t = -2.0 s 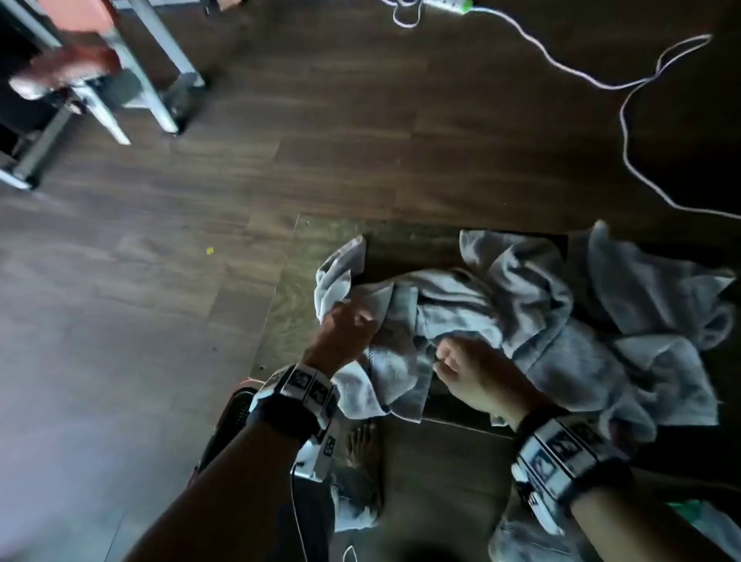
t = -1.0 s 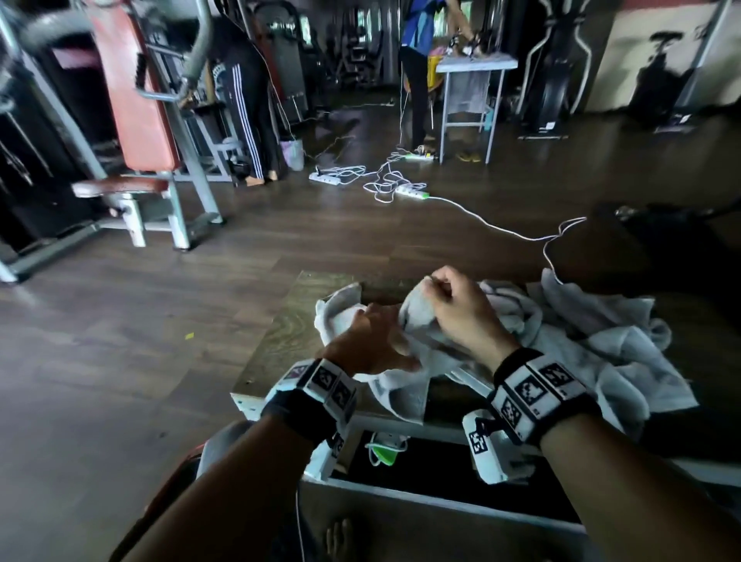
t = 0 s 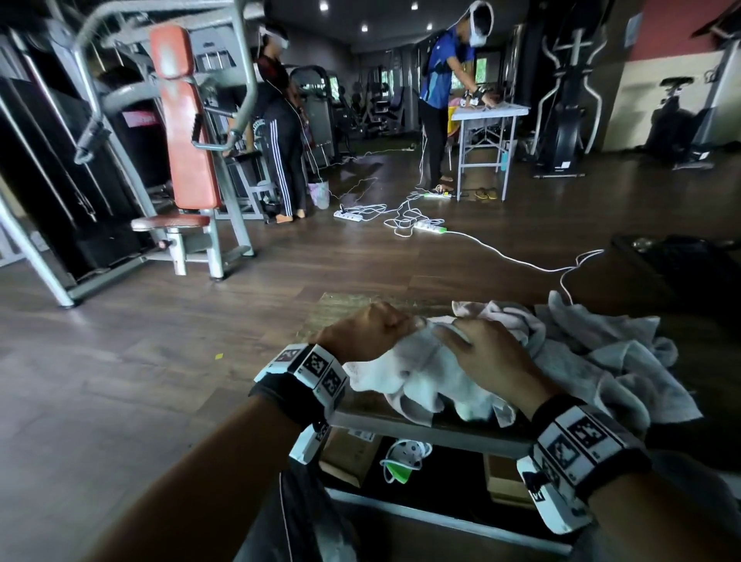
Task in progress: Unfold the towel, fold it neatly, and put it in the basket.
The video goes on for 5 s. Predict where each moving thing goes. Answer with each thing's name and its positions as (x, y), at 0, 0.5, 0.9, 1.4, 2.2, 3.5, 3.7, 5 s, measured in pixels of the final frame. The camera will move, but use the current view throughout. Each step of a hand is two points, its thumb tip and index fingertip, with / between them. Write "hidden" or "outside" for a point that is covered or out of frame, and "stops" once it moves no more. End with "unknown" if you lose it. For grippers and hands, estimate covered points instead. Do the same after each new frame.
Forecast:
white towel with checkered stripe: (419, 371) (413, 367) (410, 362) (414, 359) (405, 383) (392, 396) (384, 382) (402, 255)
left hand: (420, 320)/(390, 340) (397, 313)/(406, 312) (404, 332)/(406, 328) (403, 342)/(396, 353) (430, 342)/(422, 330) (367, 367)/(367, 373) (354, 340)/(347, 355) (354, 236)/(354, 240)
right hand: (434, 327)/(449, 344) (426, 344)/(422, 354) (430, 321)/(420, 338) (430, 323)/(413, 357) (420, 331)/(431, 327) (390, 366)/(405, 374) (383, 346)/(399, 360) (456, 230)/(457, 226)

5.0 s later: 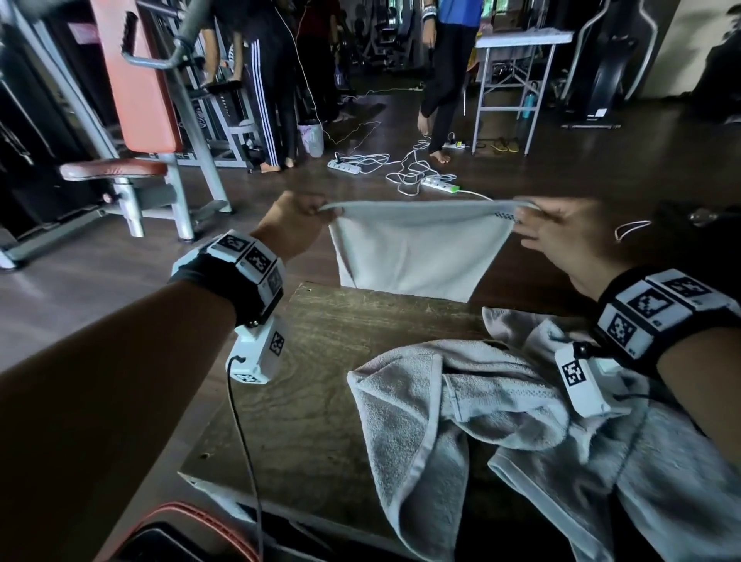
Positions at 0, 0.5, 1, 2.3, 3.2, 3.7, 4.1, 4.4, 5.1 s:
white towel with checkered stripe: (417, 247) (423, 232) (430, 306) (409, 458) (407, 400) (407, 416) (424, 517) (451, 499) (441, 451)
left hand: (337, 212)/(338, 219) (346, 182)/(352, 186) (325, 296)/(316, 302) (274, 370)/(256, 386) (342, 338)/(339, 335) (313, 362)/(304, 349) (411, 469)/(408, 436) (462, 422)/(466, 424) (451, 367)/(435, 401)
right hand: (515, 209)/(514, 201) (513, 195)/(515, 183) (529, 309)/(528, 307) (531, 338)/(544, 360) (455, 332)/(466, 332) (500, 360)/(515, 352) (519, 438)/(504, 438) (494, 431)/(476, 421) (457, 382)/(466, 375)

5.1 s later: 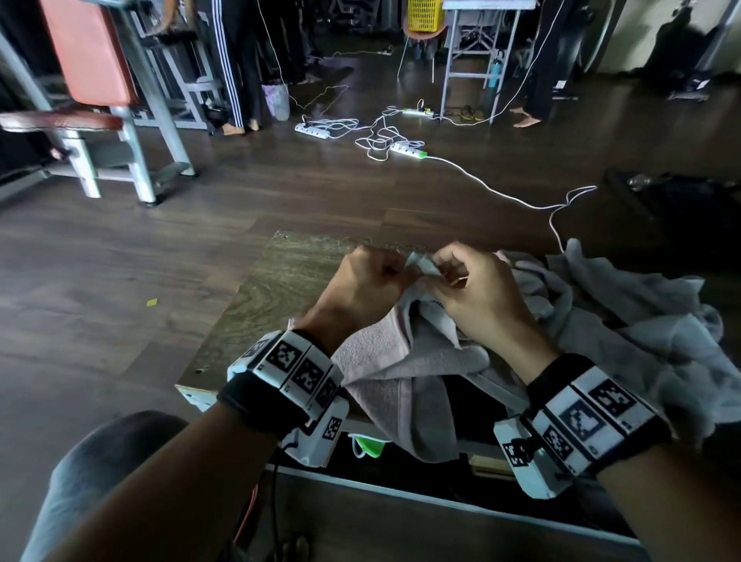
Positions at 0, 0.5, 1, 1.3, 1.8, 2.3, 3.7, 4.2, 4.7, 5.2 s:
white towel with checkered stripe: (408, 334) (416, 332) (415, 335) (415, 338) (416, 340) (415, 341) (410, 287) (426, 309) (409, 331) (416, 194)
left hand: (416, 269)/(402, 294) (421, 272)/(428, 266) (418, 275)/(429, 280) (419, 274)/(429, 271) (430, 277)/(433, 270) (427, 279)/(431, 276) (312, 238)/(302, 244) (233, 202)/(225, 212) (214, 188)/(196, 197) (240, 111)/(230, 133)
right hand: (420, 280)/(427, 274) (434, 272)/(436, 267) (435, 273)/(442, 271) (436, 273)/(441, 271) (437, 275)/(437, 271) (434, 276)/(435, 270) (569, 157)/(554, 158) (679, 145)/(655, 150) (631, 148)/(610, 157) (633, 103)/(614, 108)

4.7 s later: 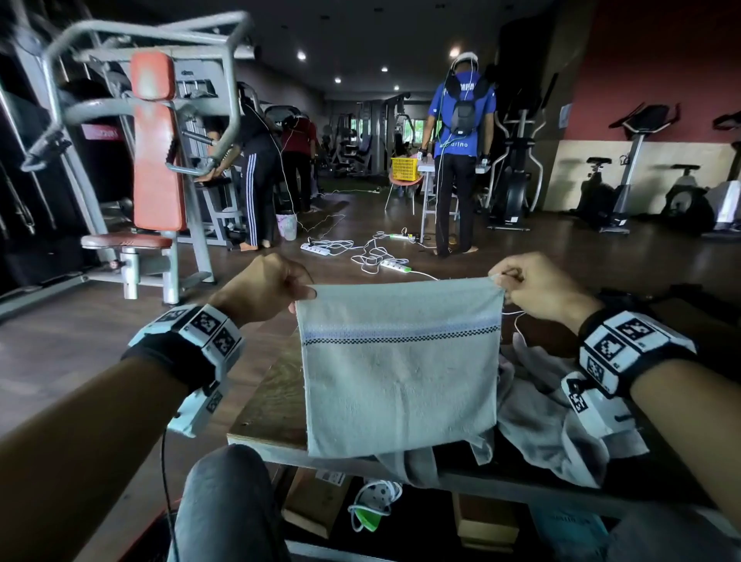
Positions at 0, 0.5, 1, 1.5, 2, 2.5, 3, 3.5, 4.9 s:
white towel with checkered stripe: (401, 365) (402, 298) (400, 407) (395, 398) (381, 289) (343, 289) (342, 347) (337, 369) (334, 376)
left hand: (313, 294)/(304, 297) (320, 260)/(314, 269) (321, 424)/(321, 422) (329, 379)/(330, 382) (313, 243)/(314, 245) (291, 244)/(290, 239) (267, 340)/(270, 338) (276, 350)/(273, 355) (276, 372)/(273, 370)
right hand: (495, 280)/(488, 283) (497, 261)/(490, 262) (485, 430)/(483, 432) (457, 386)/(458, 391) (452, 255)/(450, 253) (408, 256)/(407, 252) (408, 337)/(405, 335) (390, 331)/(387, 334) (381, 346)/(380, 344)

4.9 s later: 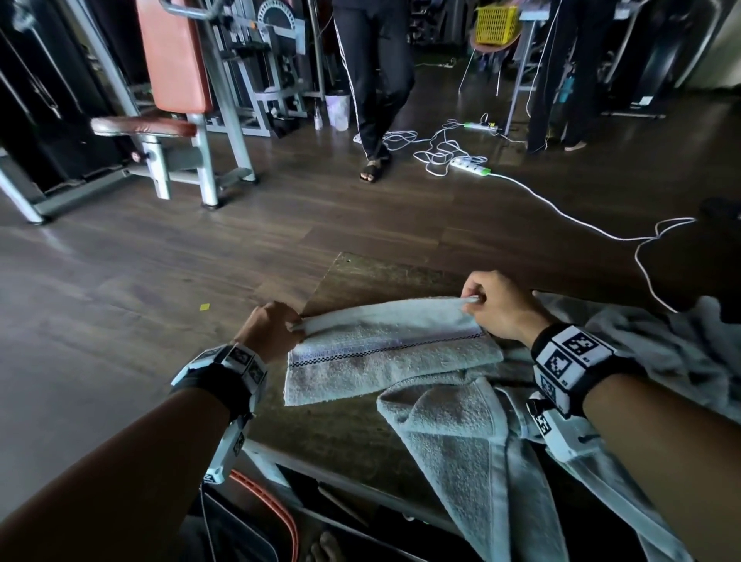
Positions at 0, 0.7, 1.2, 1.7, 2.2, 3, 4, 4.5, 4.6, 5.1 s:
white towel with checkered stripe: (388, 348) (427, 277) (552, 326) (541, 447) (542, 449) (550, 450) (525, 428) stops
left hand: (302, 333)/(299, 328) (311, 260)/(302, 245) (411, 248)/(409, 229) (376, 471)/(389, 483) (423, 420)/(380, 454) (430, 426)/(421, 403) (511, 425)/(483, 370) (462, 415)/(446, 371) (453, 410)/(437, 369) (446, 400)/(400, 372)
right hand: (468, 307)/(468, 306) (548, 256)/(548, 246) outside/(739, 269) (728, 532)/(738, 544) (705, 523)/outside (679, 486)/(691, 476) (560, 436)/(584, 385) (586, 437)/(629, 395) (585, 437)/(629, 395) (558, 462)/(561, 404)

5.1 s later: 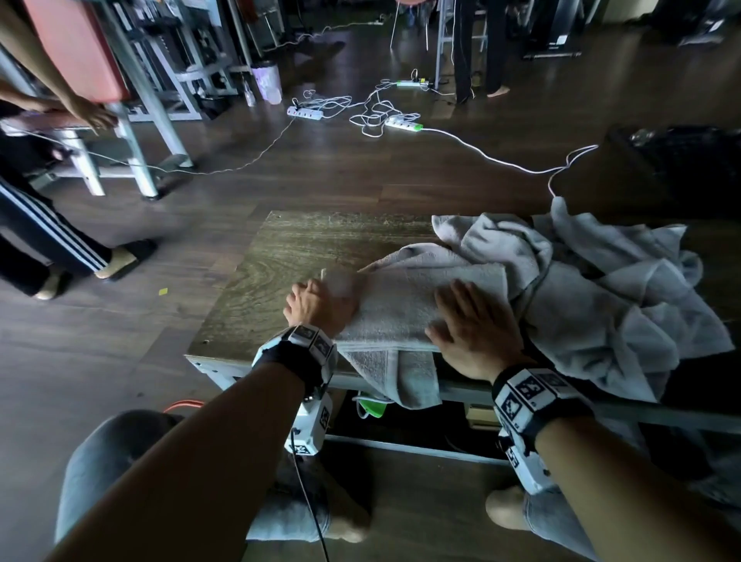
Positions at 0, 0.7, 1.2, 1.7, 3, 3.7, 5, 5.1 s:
white towel with checkered stripe: (411, 306) (414, 303) (460, 304) (462, 302) (457, 304) (461, 303) (358, 301) (317, 303)
left hand: (354, 299)/(320, 288) (354, 286)/(342, 284) (453, 316)/(445, 293) (449, 358)/(454, 301) (447, 320)/(432, 286) (445, 286)/(443, 303) (316, 264)/(316, 280) (251, 271)/(269, 285)
right hand: (431, 321)/(437, 286) (430, 328)/(439, 289) (472, 310)/(474, 315) (503, 313)/(503, 302) (460, 309)/(481, 273) (461, 306)/(477, 275) (417, 246)/(420, 257) (363, 244)/(377, 252)

